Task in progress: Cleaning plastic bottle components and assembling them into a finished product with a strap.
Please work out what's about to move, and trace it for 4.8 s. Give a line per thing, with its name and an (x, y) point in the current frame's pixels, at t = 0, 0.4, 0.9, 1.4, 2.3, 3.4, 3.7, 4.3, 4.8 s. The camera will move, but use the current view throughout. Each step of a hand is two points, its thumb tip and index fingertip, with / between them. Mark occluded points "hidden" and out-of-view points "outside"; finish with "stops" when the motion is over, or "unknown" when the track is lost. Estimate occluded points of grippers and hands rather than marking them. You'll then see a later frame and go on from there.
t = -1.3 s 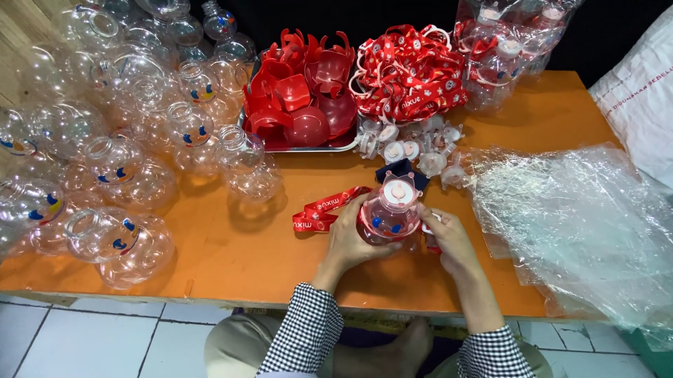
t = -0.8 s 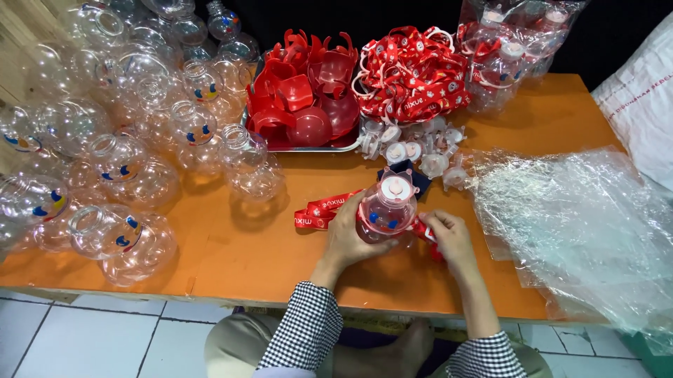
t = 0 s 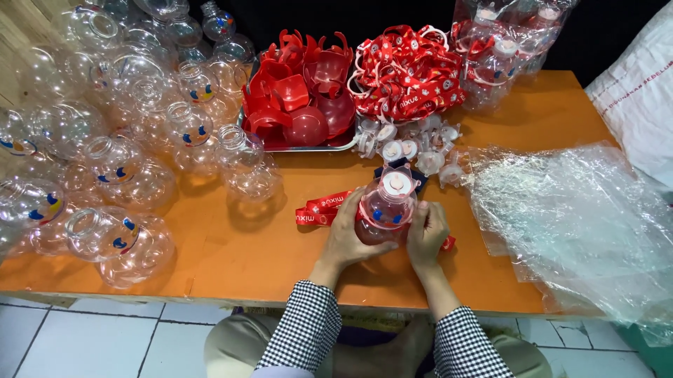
left hand: (398, 251)/(370, 192) (398, 247)/(366, 191) (398, 251)/(366, 192) (396, 252)/(353, 179) (405, 233)/(372, 178) (361, 202)/(373, 177) (347, 193)/(362, 192) (356, 215)/(349, 217) (348, 214)/(340, 231)
right hand: (424, 202)/(413, 218) (433, 205)/(416, 199) (422, 205)/(414, 217) (412, 200)/(406, 222) (418, 219)/(424, 239) (367, 231)/(404, 188) (365, 229)/(406, 187) (365, 235)/(408, 195) (359, 236)/(403, 193)

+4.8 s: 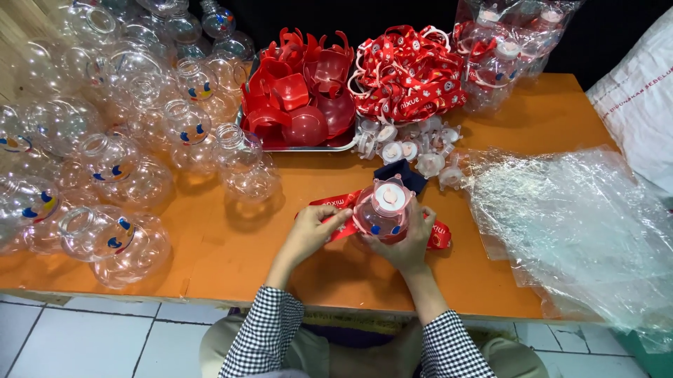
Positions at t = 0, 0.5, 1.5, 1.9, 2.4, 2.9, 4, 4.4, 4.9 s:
clear snowman bottle with crown cap: (384, 215) (380, 213) (380, 210) (382, 207) (382, 207) (380, 207) (381, 208) (381, 201) (379, 202)
red printed lanyard strap: (339, 214) (333, 210) (336, 204) (337, 203) (317, 212) stops
left hand: (348, 215)/(340, 231) (332, 209)/(323, 221) (347, 200)/(332, 208) (352, 191)/(337, 196) (391, 253)/(358, 182) (398, 245)/(361, 184) (398, 249)/(356, 182) (364, 232)/(346, 187) (378, 243)/(353, 188)
right hand: (359, 238)/(404, 194) (359, 234)/(403, 191) (360, 235)/(403, 190) (365, 231)/(405, 188) (383, 230)/(414, 182) (404, 219)/(398, 196) (405, 226)/(407, 202) (412, 212)/(403, 193) (395, 219)/(400, 193)

